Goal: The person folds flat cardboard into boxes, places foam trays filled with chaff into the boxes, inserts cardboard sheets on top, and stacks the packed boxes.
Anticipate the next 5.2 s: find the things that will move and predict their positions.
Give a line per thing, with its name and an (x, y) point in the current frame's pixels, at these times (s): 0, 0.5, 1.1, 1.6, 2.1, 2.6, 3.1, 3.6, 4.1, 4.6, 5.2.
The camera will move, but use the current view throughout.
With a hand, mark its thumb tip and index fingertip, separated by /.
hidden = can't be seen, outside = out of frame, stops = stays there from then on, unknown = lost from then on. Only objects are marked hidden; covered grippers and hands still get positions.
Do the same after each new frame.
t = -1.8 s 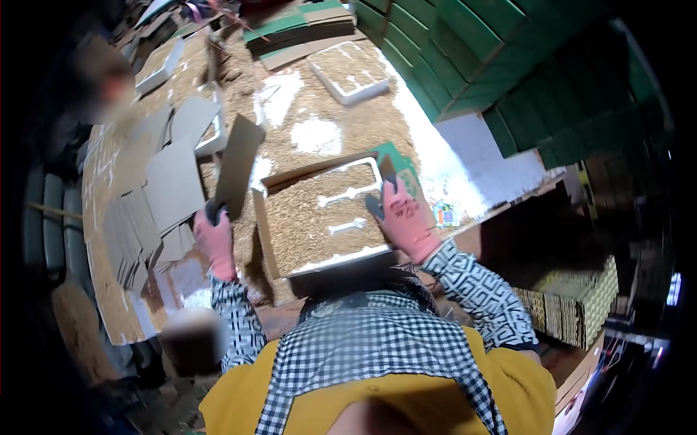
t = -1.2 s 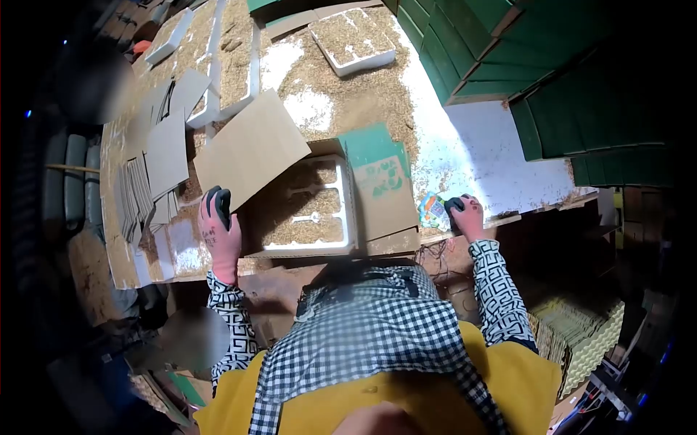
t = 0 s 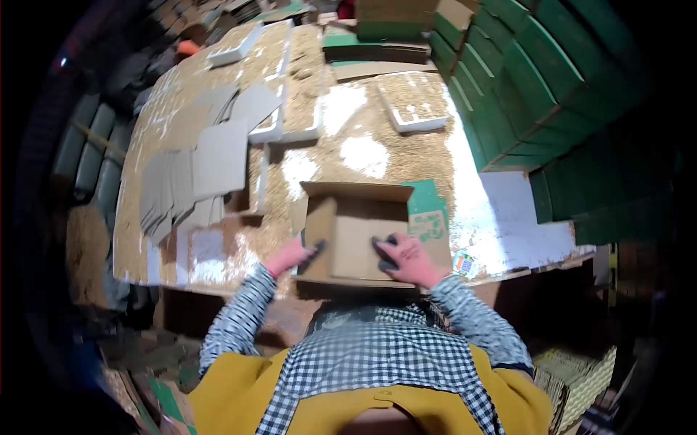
green and brown cardboard box: (357, 237) (492, 211) (504, 210) stops
green and brown cardboard box: (427, 223) (427, 223) (370, 234) (346, 222) (380, 240) (359, 255) (365, 254) (341, 246) (374, 243) (366, 255) (347, 255)
white foam tray of chaff: hidden hidden hidden hidden hidden (143, 264) (143, 264) (142, 258) (153, 275) (243, 217) (406, 258)
left hand: (311, 240)/(300, 226) (403, 252)/(400, 228) (323, 271)/(289, 247) (265, 254)/(263, 241) (367, 285)/(359, 269) (297, 249)/(303, 243) (306, 235)/(301, 223) (140, 280)/(147, 275) (152, 304)/(156, 295) (198, 286)/(205, 270) (313, 242)/(312, 229)
right hand: (392, 256)/(393, 227) (526, 225)/(526, 213) (422, 247)/(445, 223) (435, 231)/(445, 206) (406, 196)/(421, 159) (421, 293)/(404, 283) (411, 207)/(417, 177) (374, 224)/(363, 181) (396, 224)/(391, 183) (398, 217)/(398, 188) (461, 284)/(471, 246)

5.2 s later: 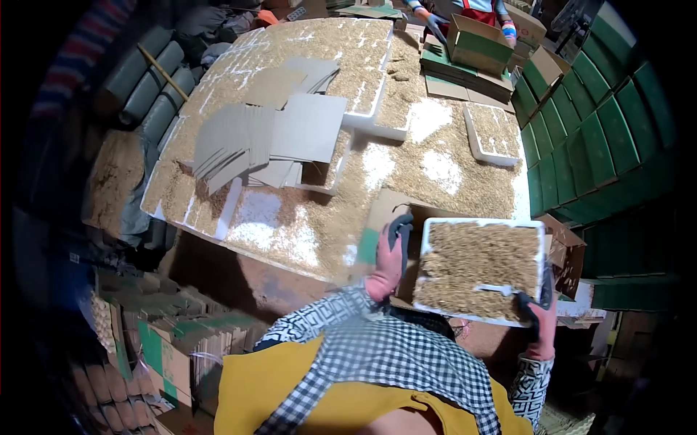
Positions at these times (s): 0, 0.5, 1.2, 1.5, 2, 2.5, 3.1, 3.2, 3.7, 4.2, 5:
green and brown cardboard box: (419, 256) (427, 246) (436, 245) (436, 245) (436, 241) (419, 244) (565, 271) (548, 259) (566, 249) stops
green and brown cardboard box: (376, 228) (376, 228) (376, 228) (376, 228) (376, 228) (376, 228) (376, 228) (376, 228) (434, 251) (431, 251) (472, 249)
white foam tray of chaff: (479, 270) (427, 247) (436, 253) (436, 253) hidden hidden hidden hidden hidden hidden hidden
thin cardboard sheet: (308, 127) (313, 124) (375, 135) (402, 205) (438, 246) hidden hidden hidden hidden hidden hidden
thin cardboard sheet: hidden hidden (349, 126) (366, 137) (376, 156) stops
small colorful packet: hidden hidden (498, 290) (492, 267) hidden hidden hidden hidden hidden hidden hidden
left hand: (404, 233)/(404, 220) (306, 138)/(284, 127) (348, 171)/(347, 153) (387, 237)/(391, 220) (407, 262)/(411, 230) (398, 244)/(389, 231) (518, 291)/(527, 273) (515, 291)/(522, 273) (385, 221)/(360, 211) (363, 287)/(365, 245) (447, 280)/(435, 272)
right hand: (524, 300)/(533, 272) (483, 280)/(497, 262) (510, 298)/(514, 296) (505, 284)/(510, 268) (474, 266)/(470, 249) (463, 261)/(482, 242) (598, 285)/(597, 279) (592, 278)/(590, 274) (483, 255)/(508, 254) (463, 299)/(491, 284) (486, 225)/(516, 191)

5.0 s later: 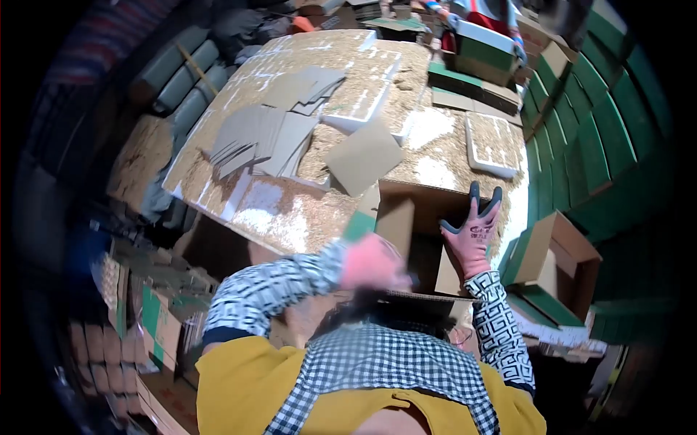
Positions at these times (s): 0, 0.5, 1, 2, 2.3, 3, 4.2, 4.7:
green and brown cardboard box: (425, 241) (383, 255) (400, 230) (396, 225) (395, 238) (372, 228) (386, 239) (386, 239)
white foam tray of chaff: (357, 100) (357, 100) (357, 100) (364, 96) (417, 153) (459, 266) (373, 248) (373, 248)
bunch of colorful packets: hidden hidden hidden hidden hidden hidden (479, 303) (432, 245)
left hand: (394, 269)/(384, 259) (360, 241)/(361, 227) (376, 217)/(372, 195) (339, 119)/(342, 122) (354, 157)/(370, 158) (357, 207)/(351, 189) (329, 184)/(327, 172) (310, 198)/(304, 187)
right hand: (450, 223)/(481, 188) (440, 313)/(432, 275) (462, 232)/(471, 221) (432, 220)/(449, 197) (492, 201)/(474, 183) (467, 324)/(497, 305) (501, 308)/(504, 311) (461, 256)/(469, 248)

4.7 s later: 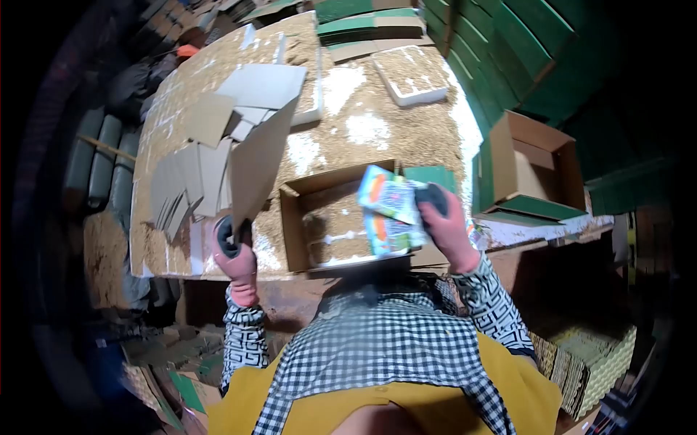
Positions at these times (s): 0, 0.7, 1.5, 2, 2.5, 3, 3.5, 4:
green and brown cardboard box: (343, 217) (349, 217) (342, 215) (558, 132) (544, 157) stops
green and brown cardboard box: (430, 183) (430, 183) (430, 183) (430, 183) (430, 183) (430, 183) (377, 216) (326, 226)
thin cardboard sheet: (261, 158) (342, 221) hidden hidden hidden hidden hidden hidden
bunch of colorful packets: (390, 207) (430, 195) (430, 195) (430, 195) (430, 195) (423, 189) (458, 199) (458, 199)
left hand: (245, 224)/(233, 217) (314, 248)/(315, 221) (312, 232)/(311, 231) (446, 165)/(443, 148) (489, 224)/(491, 199) (342, 224)/(307, 207) (322, 224)/(315, 217) (279, 267)/(258, 248)
right hand: (425, 204)/(430, 191) (439, 203)/(443, 183) (382, 224)/(401, 191) (596, 191)/(599, 164) (594, 183)/(589, 175) (425, 229)/(420, 210) (450, 232)/(471, 219) (391, 251)/(422, 235)

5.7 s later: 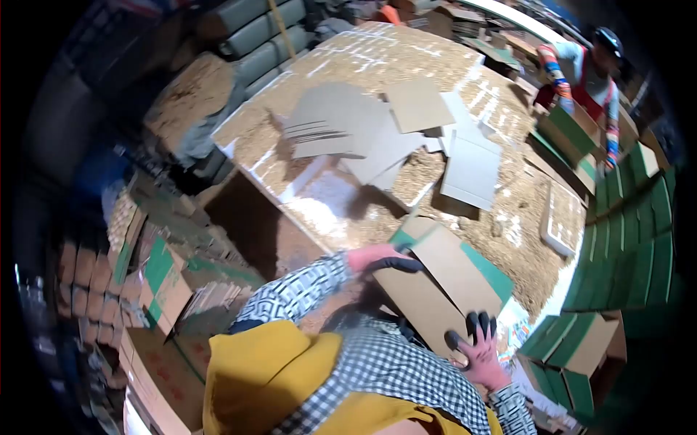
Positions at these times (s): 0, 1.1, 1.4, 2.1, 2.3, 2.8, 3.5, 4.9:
green and brown cardboard box: (438, 291) (464, 290) (466, 288) (462, 304) (423, 293) (429, 258) (435, 209) (463, 271)
white foam tray of chaff: (285, 174) (278, 161) (296, 196) (507, 215) (517, 219) (465, 235) (510, 219) (452, 274)
left hand: (417, 254)/(420, 242) (267, 172)/(265, 181) (272, 216)/(275, 210) (438, 189)/(455, 188) (443, 192)/(460, 190) (414, 208)/(415, 198) (423, 166)/(426, 157) (432, 186)/(431, 186)
right hand: (459, 362)/(457, 330) (497, 278)/(519, 258) (499, 280)/(522, 260) (446, 291)/(450, 276) (440, 285)/(443, 270) (522, 275)/(514, 263) (550, 237)/(551, 222) (451, 283)/(459, 267)

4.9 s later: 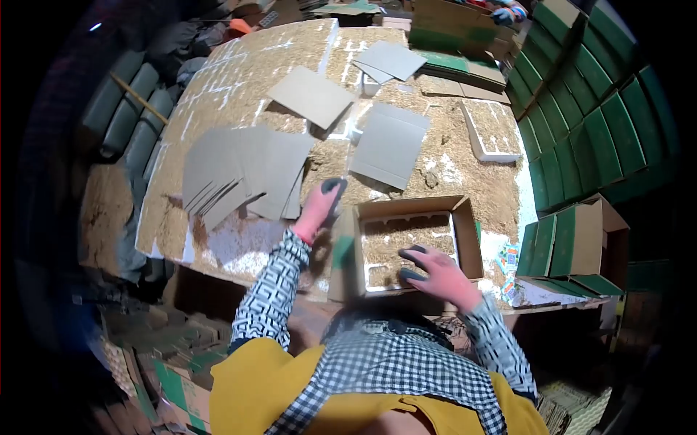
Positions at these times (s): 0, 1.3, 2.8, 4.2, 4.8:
green and brown cardboard box: (416, 246) (416, 246) (640, 259) (609, 245) (609, 245)
green and brown cardboard box: (343, 252) (343, 252) (343, 252) (401, 262) (439, 269)
thin cardboard sheet: (389, 147) (363, 180) hidden hidden hidden
small colorful packet: (507, 259) (534, 251) hidden hidden hidden
left hand: (340, 185)/(340, 184) (316, 234)/(313, 217) (564, 272)/(577, 233) (337, 284)/(328, 254) (338, 290)/(330, 261)
right hand: (408, 274)/(407, 253) (525, 274)/(533, 260) (652, 308)/(651, 295) (457, 290)/(475, 275) (494, 307)/(507, 273)

